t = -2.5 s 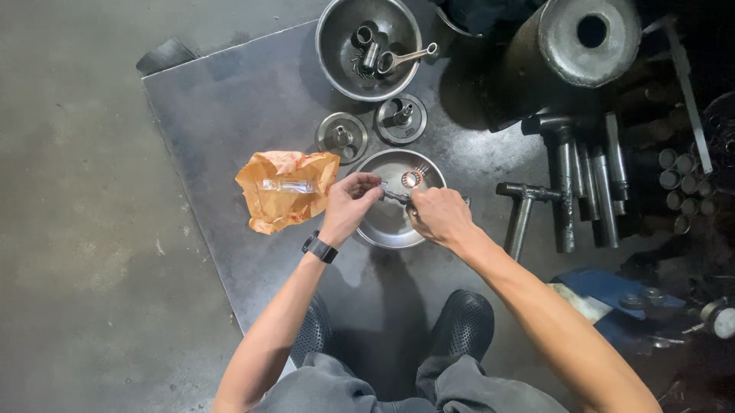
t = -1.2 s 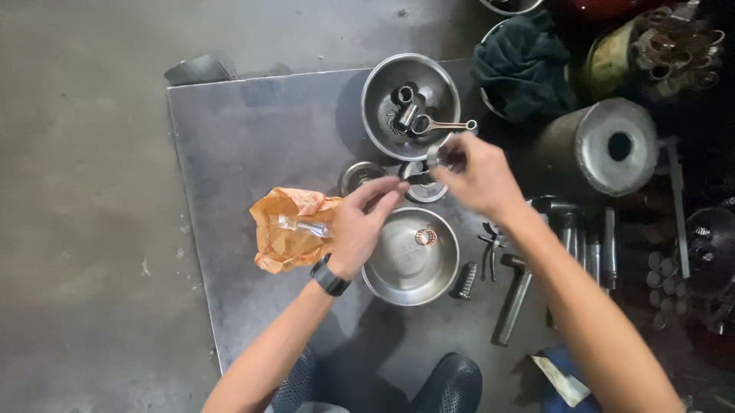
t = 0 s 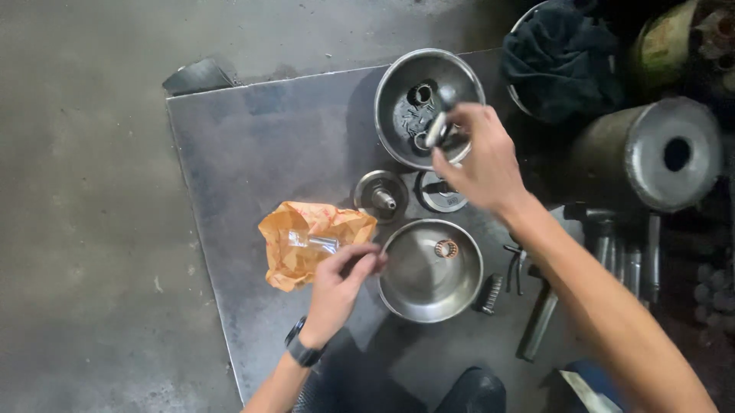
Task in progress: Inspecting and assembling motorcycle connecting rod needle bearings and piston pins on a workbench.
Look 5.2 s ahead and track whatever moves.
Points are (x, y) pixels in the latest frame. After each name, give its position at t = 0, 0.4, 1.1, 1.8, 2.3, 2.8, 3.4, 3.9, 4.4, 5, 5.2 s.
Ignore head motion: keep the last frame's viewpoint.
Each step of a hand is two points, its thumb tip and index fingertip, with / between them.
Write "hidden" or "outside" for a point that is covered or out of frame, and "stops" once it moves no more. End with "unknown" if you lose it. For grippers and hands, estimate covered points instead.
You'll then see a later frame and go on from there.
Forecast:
copper needle bearing: (446, 249) (446, 249) (446, 249) (446, 249) (446, 249) (446, 249) (446, 249) (474, 222) (528, 256) (547, 261) (544, 277)
dark worn steel pin: (436, 130) (485, 256) (527, 320) (551, 359) (527, 334) (474, 174) (482, 121) outside stops
shiny new steel pin: (323, 243) (323, 243) (323, 243) (323, 243) (323, 243) (323, 243) (323, 243) (323, 243) (377, 210) (368, 191) (444, 222)
small clear plastic bag: (311, 241) (311, 241) (311, 241) (311, 241) (311, 241) (311, 241) (311, 241) (311, 241) (375, 210) (370, 191) (463, 234)
left hand: (369, 257)/(376, 247) (472, 271)/(475, 241) (479, 318)/(482, 271) (474, 322)/(494, 291) (463, 307)/(476, 277) (451, 326)/(448, 300) (423, 305)/(423, 293) (383, 269)/(381, 256) (360, 210)/(354, 186) (372, 193)/(362, 174) (426, 219)/(423, 193)
right hand: (437, 152)/(452, 114) (470, 285)/(526, 251) (487, 317)/(500, 275) (488, 340)/(508, 296) (471, 322)/(488, 281) (442, 165)/(456, 144) (412, 110)/(435, 111) (459, 234)/(456, 222) (482, 249)/(494, 242) (519, 237)/(527, 224) (497, 263)/(504, 226)

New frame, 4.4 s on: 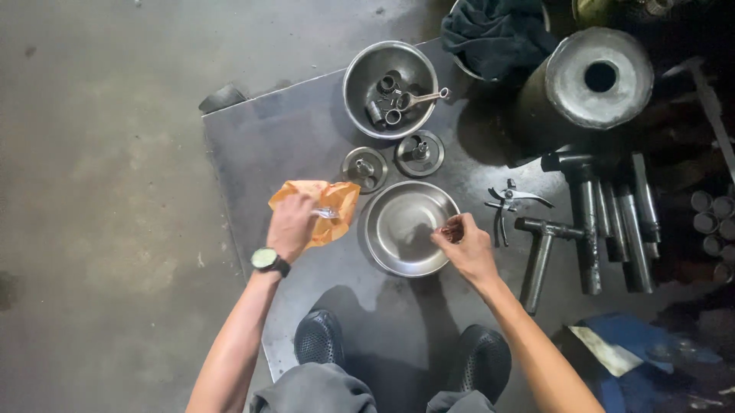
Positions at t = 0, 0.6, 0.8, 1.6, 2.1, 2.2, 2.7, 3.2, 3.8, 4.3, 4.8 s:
orange wrapping paper: (322, 210) (322, 210) (322, 210) (333, 233) (485, 154) outside outside stops
shallow steel pan: (412, 228) (412, 228) (412, 228) (412, 228) (412, 228) (412, 228) (412, 228) (412, 228) (412, 228) (412, 228) (424, 165)
copper needle bearing: (451, 231) (464, 232) (454, 245) (397, 316) (397, 316) (397, 316) (397, 316) (397, 316) (397, 316) (458, 144) (574, 116)
shiny new steel pin: (325, 212) (300, 196) (350, 210) (270, 310) (282, 294) (282, 292) (282, 284) (405, 250) (381, 219) (333, 201) (387, 158)
small clear plastic bag: (323, 212) (300, 196) (367, 218) (272, 313) (282, 292) (282, 291) (282, 284) (422, 253) (391, 208) (333, 199) (398, 156)
left hand: (318, 216)/(309, 195) (315, 197)/(300, 181) (348, 209)/(344, 187) (262, 280)/(265, 269) (255, 271)/(288, 281) unknown
right hand: (430, 235)/(443, 228) (462, 219)/(469, 206) (420, 240)/(424, 206) (354, 264)/(341, 243) (474, 236)/(489, 214) (536, 168)/(567, 139) (656, 41)/(674, 14) (467, 319)/(464, 314) (448, 238)/(453, 213) (433, 181)/(438, 166) (410, 261)/(404, 246)

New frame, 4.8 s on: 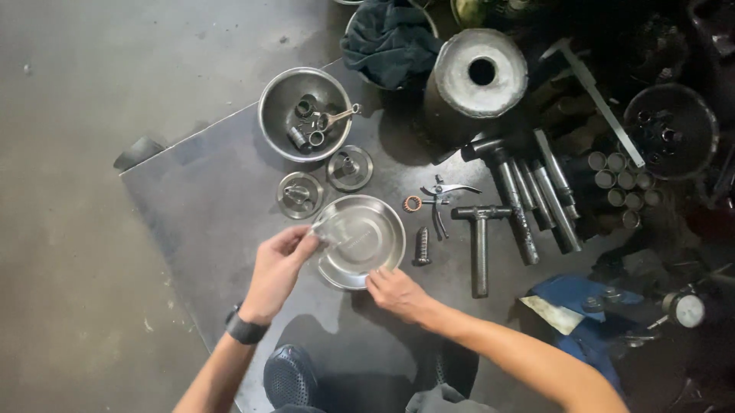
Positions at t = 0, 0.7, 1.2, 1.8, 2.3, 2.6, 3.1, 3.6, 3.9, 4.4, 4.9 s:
shallow steel pan: (358, 241) hidden outside outside stops
shiny new steel pin: (320, 234) (354, 252) (359, 252) (370, 236) (413, 216) (399, 219) (402, 212) (411, 209) (411, 231) (391, 213) (417, 219)
small clear plastic bag: (331, 232) (366, 250) (370, 251) (380, 233) (421, 212) (407, 209) (409, 204) (411, 206) (416, 223) (393, 213) (419, 217)
metal spreader pliers: (441, 197) (441, 197) (441, 197) (441, 197) (441, 197) (493, 182) (507, 162) (557, 166) stops
left hand: (307, 235)/(316, 228) (349, 269)/(348, 249) (360, 258)/(356, 250) (371, 244)/(364, 232) (422, 234)/(419, 215) (406, 228)/(411, 218) (410, 222)/(413, 211) (420, 219)/(419, 203) (414, 202)/(420, 211) (370, 174)/(385, 184) (413, 192)/(427, 198)
right hand: (382, 296)/(375, 281) (636, 207)/(623, 200) (605, 179)/(605, 178) (580, 133)/(582, 129) (461, 203)/(482, 178) (492, 203)/(500, 183) (492, 182)/(499, 170) (423, 202)/(423, 200) (424, 210)/(427, 207) (433, 239)/(425, 236) (428, 226)/(430, 211)

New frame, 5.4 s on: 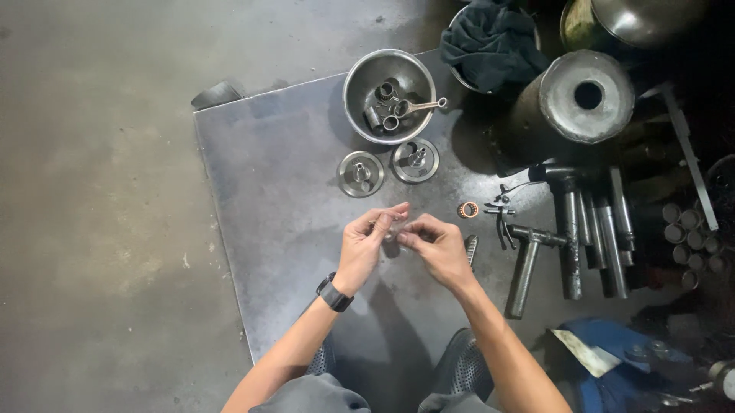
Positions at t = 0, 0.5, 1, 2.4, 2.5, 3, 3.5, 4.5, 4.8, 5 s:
shiny new steel pin: (392, 239) (406, 223) (380, 250) (398, 237) (399, 234) (398, 229) (399, 233) stops
small clear plastic bag: (393, 235) (408, 218) (387, 237) (402, 226) (403, 225) (398, 226) (399, 232) (404, 227) (412, 225) (412, 227)
left hand: (387, 214)/(402, 215) (407, 238)/(412, 227) (369, 228)/(401, 250) (388, 240)/(396, 217) (388, 241)/(398, 220) (402, 241)/(390, 236) (382, 240)/(377, 235) (393, 251)/(392, 218) (381, 236)/(385, 224) (379, 239)/(382, 226)
right hand: (401, 238)/(402, 235) (420, 233)/(420, 235) (439, 232)/(428, 235) (417, 234)/(412, 229) (415, 236)/(412, 232) (409, 241)/(408, 244) (422, 235)/(427, 242) (409, 245)/(406, 223) (410, 250)/(415, 224) (411, 250)/(415, 225)

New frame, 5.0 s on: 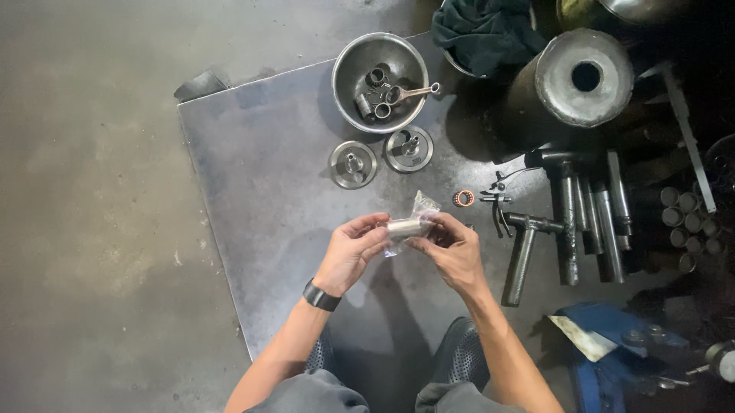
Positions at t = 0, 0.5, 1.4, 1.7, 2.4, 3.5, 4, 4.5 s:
shiny new steel pin: (404, 228) (408, 234) (398, 228) (397, 232) (379, 230) hidden hidden (455, 207)
small clear plastic bag: (415, 220) (409, 226) (394, 220) (390, 225) (385, 197) outside hidden hidden
left hand: (380, 230)/(384, 217) (383, 228)/(385, 220) (387, 237)/(382, 214) (391, 244)/(386, 240) (369, 200)/(384, 201) unknown
right hand: (411, 244)/(417, 219) (408, 248)/(413, 227) (413, 233)/(405, 237) (414, 226)/(403, 238) (398, 248)/(404, 234) outside/(717, 26) (383, 269)/(376, 253) (430, 204)/(441, 207)

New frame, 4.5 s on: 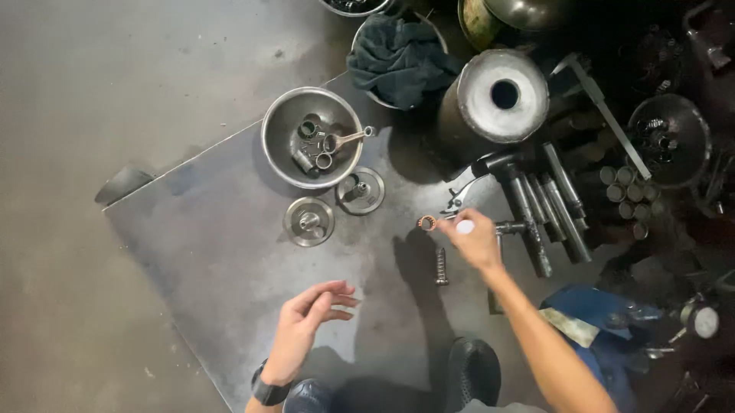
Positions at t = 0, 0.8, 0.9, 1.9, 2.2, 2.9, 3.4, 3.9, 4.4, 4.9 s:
shiny new steel pin: (464, 227) hidden hidden (414, 131) (416, 157) (422, 235) (446, 251) (460, 240) (447, 234) (416, 241)
connecting rod: (348, 138) (390, 136) (393, 145) (343, 250) (332, 246) (377, 262) (382, 266) (385, 265) (383, 264) (379, 255)
silver needle bearing: (324, 161) (324, 161) (324, 161) (324, 161) (373, 123) (393, 218) (403, 228) (405, 229) (406, 231) (404, 242)
left hand: (329, 293)/(346, 284) (337, 233)/(358, 246) (356, 229)/(374, 241) (313, 215)/(330, 199) (313, 219)/(324, 202) (387, 226)/(392, 209) (400, 239)/(402, 217) (402, 241)/(403, 218) (404, 244)/(403, 219) (399, 252)/(395, 231)
right hand: (438, 225)/(449, 228) (403, 139)/(401, 144) (401, 141)/(398, 148) (405, 146)/(409, 137) (382, 137)/(385, 131) (397, 240)/(404, 205) (437, 259)/(444, 239) (452, 245)/(462, 220) (442, 247)/(445, 222) (414, 257)/(410, 233)

